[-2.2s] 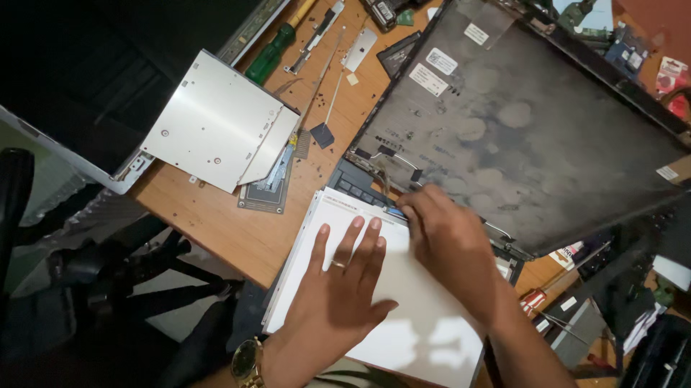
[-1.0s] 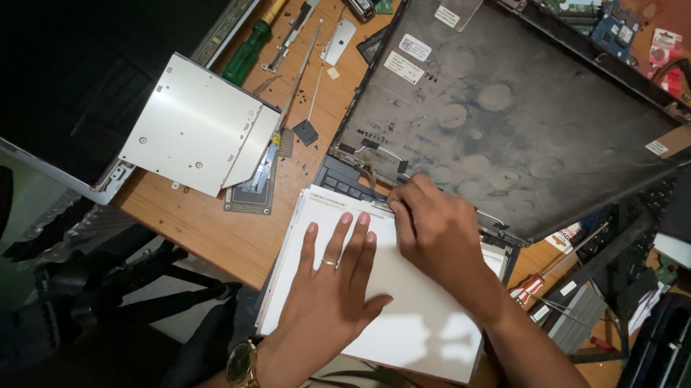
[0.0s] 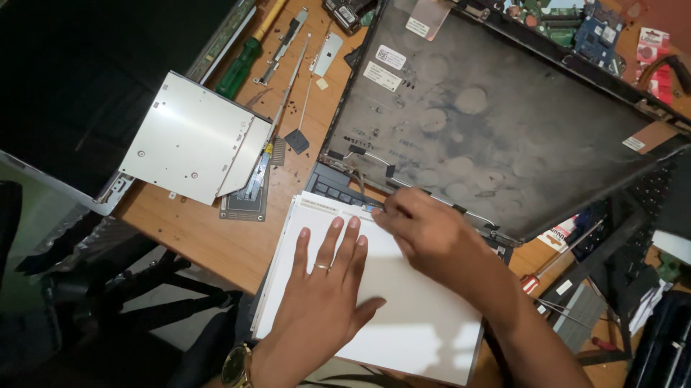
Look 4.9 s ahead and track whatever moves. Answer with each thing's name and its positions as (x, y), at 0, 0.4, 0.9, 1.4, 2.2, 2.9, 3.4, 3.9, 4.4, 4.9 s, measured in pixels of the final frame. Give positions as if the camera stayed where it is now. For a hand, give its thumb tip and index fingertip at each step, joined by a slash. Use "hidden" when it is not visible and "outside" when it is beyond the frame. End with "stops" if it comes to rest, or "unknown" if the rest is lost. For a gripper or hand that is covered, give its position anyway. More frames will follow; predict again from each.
thin LCD panel with white back and copper-colored edges: (374, 289) (378, 287) (379, 289) (382, 292) (384, 289) (388, 297) (388, 300) (374, 299) (380, 288) (428, 288)
left hand: (381, 301)/(359, 239) (385, 301)/(360, 237) (385, 301)/(362, 240) (386, 305)/(363, 241) (384, 302)/(363, 241) (383, 310)/(368, 248) (380, 312)/(369, 255) (294, 304)/(268, 260) (292, 298)/(289, 262) (287, 302)/(294, 242)
right hand: (390, 228)/(377, 215) (394, 230)/(367, 213) (388, 231)/(372, 211) (387, 240)/(370, 210) (480, 216)/(461, 199) (473, 297)/(479, 258) (458, 290)/(475, 257) outside/(451, 334) (428, 382)/(443, 348) (543, 327)/(610, 306)

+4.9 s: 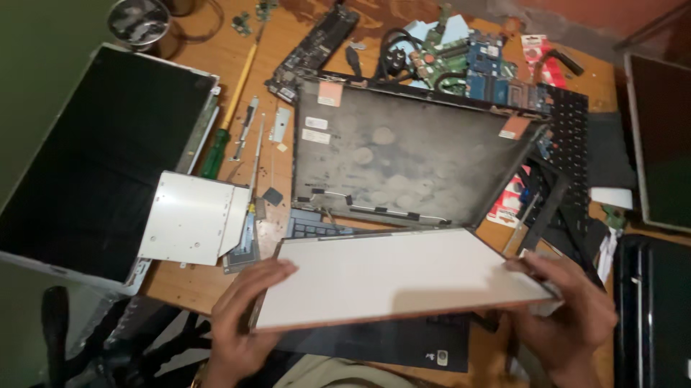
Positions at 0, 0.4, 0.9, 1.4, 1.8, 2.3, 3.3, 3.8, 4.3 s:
thin LCD panel with white back and copper-colored edges: (393, 277) (398, 259) (410, 181) (410, 162) (412, 159) (409, 155) (415, 154) (417, 157) (414, 150)
left hand: (286, 319)/(282, 272) (279, 255)/(281, 238) (284, 180)/(278, 172) (298, 170)/(294, 158) (303, 172)/(299, 163) (303, 169)/(298, 155) (302, 165)/(296, 154) (303, 160)/(298, 150) (305, 159)/(300, 150)
right hand: (493, 281)/(531, 249) (489, 252)/(489, 232) (504, 216)/(509, 215) (496, 211)/(500, 212) (493, 209)/(497, 214) (489, 209)/(497, 216) (499, 207)/(507, 215) (498, 212)/(505, 218) (492, 207)/(508, 209)

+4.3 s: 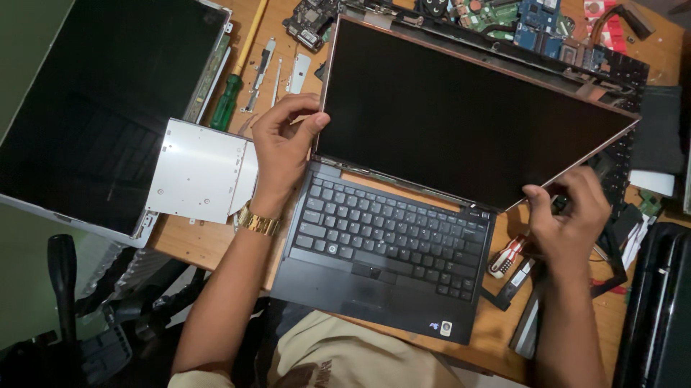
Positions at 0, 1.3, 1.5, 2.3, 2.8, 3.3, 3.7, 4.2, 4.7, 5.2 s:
thin LCD panel with white back and copper-colored edges: (448, 114) (434, 118) (433, 118) (428, 121) (425, 121) (424, 122) (422, 120) (418, 118) (422, 122) (426, 120)
left hand: (326, 118)/(320, 107) (325, 114)/(318, 104) (324, 113)/(309, 106) (323, 104)/(329, 101) (325, 104)/(330, 94) (322, 106)/(328, 101) (322, 131)/(323, 117) stops
right hand: (529, 184)/(546, 188) (536, 170)/(555, 170) (534, 170)/(537, 179) (504, 200)/(519, 174) (505, 199)/(520, 179) (506, 198)/(509, 209) (510, 199)/(506, 207) (506, 207)/(505, 206) (520, 195)/(512, 192) (566, 155)/(562, 141)

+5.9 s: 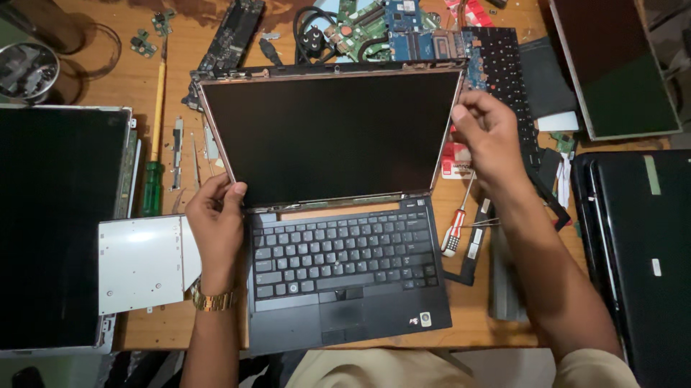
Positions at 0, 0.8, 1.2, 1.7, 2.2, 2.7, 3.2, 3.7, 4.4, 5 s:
long thin metal strip: (197, 163) (197, 163) (197, 163) (197, 163) (197, 163) (197, 163) (197, 163) (189, 164) (180, 148) (168, 147)
left hand: (241, 185)/(238, 173) (244, 185)/(240, 176) (253, 196)/(249, 187) (250, 205)/(247, 190) (251, 203)/(246, 189) (251, 198)/(249, 188) (199, 190)/(192, 194) (191, 188)/(186, 194) (186, 189)/(183, 193) (181, 173)/(177, 177)
right hand: (457, 113)/(454, 110) (451, 142)/(457, 141) (458, 143)/(451, 140) (440, 177)/(441, 161) (443, 182)/(443, 179) (443, 184)/(447, 181) (451, 201)/(449, 182) (451, 216)/(451, 202) (432, 212)/(430, 193) (437, 220)/(434, 203)

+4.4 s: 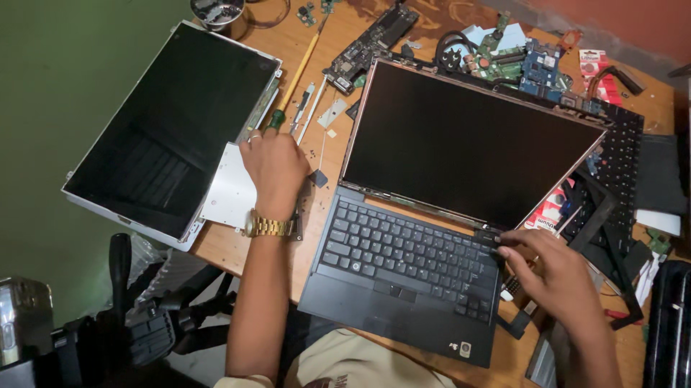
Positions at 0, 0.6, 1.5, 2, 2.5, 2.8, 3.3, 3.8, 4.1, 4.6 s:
long thin metal strip: (312, 111) (311, 105) (428, 157) (426, 195) (414, 210) (414, 215) (428, 185) (411, 157) (406, 183) (380, 218)
left hand: (294, 147)/(289, 149) (303, 131)/(297, 133) (375, 213)/(375, 208) (383, 221)/(379, 216) (370, 222)/(368, 223) (368, 225)/(366, 225) (370, 225)/(370, 227) (348, 192)/(373, 182) (352, 179)/(357, 167) (365, 176)/(364, 166)
right hand: (503, 252)/(507, 235) (505, 262)/(507, 246) (451, 198)/(439, 175) (433, 201)/(425, 189) (425, 216)/(424, 204) (429, 217)/(422, 210) (462, 176)/(468, 142) (475, 175)/(468, 178) (463, 184)/(458, 187) (401, 260)/(398, 265)

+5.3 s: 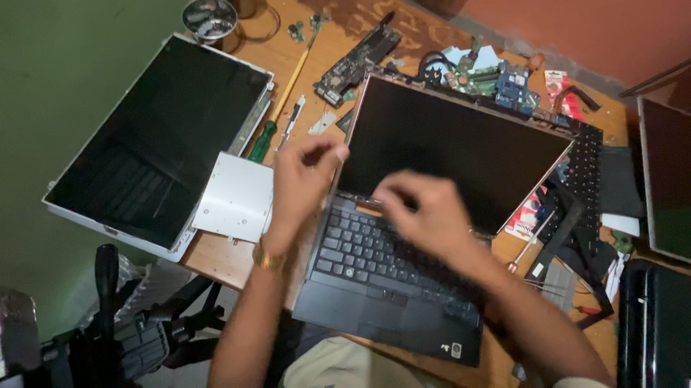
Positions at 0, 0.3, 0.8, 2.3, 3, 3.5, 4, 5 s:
long thin metal strip: (339, 169) (348, 125) (361, 109) (363, 105) (365, 111) (363, 111) (362, 111) (360, 118)
left hand: (343, 151)/(343, 150) (341, 135)/(342, 136) (350, 136)/(350, 137) (354, 132)/(354, 118) (358, 134)/(357, 123) (356, 131)/(355, 120) (358, 135)/(355, 118) (352, 136)/(353, 127)
right hand: (380, 197)/(381, 189) (413, 104)/(422, 95) (375, 78)/(383, 64) (384, 66)/(385, 64) (375, 76)/(380, 66) (375, 73)/(376, 66) (370, 69)/(378, 64) (369, 77)/(379, 66)

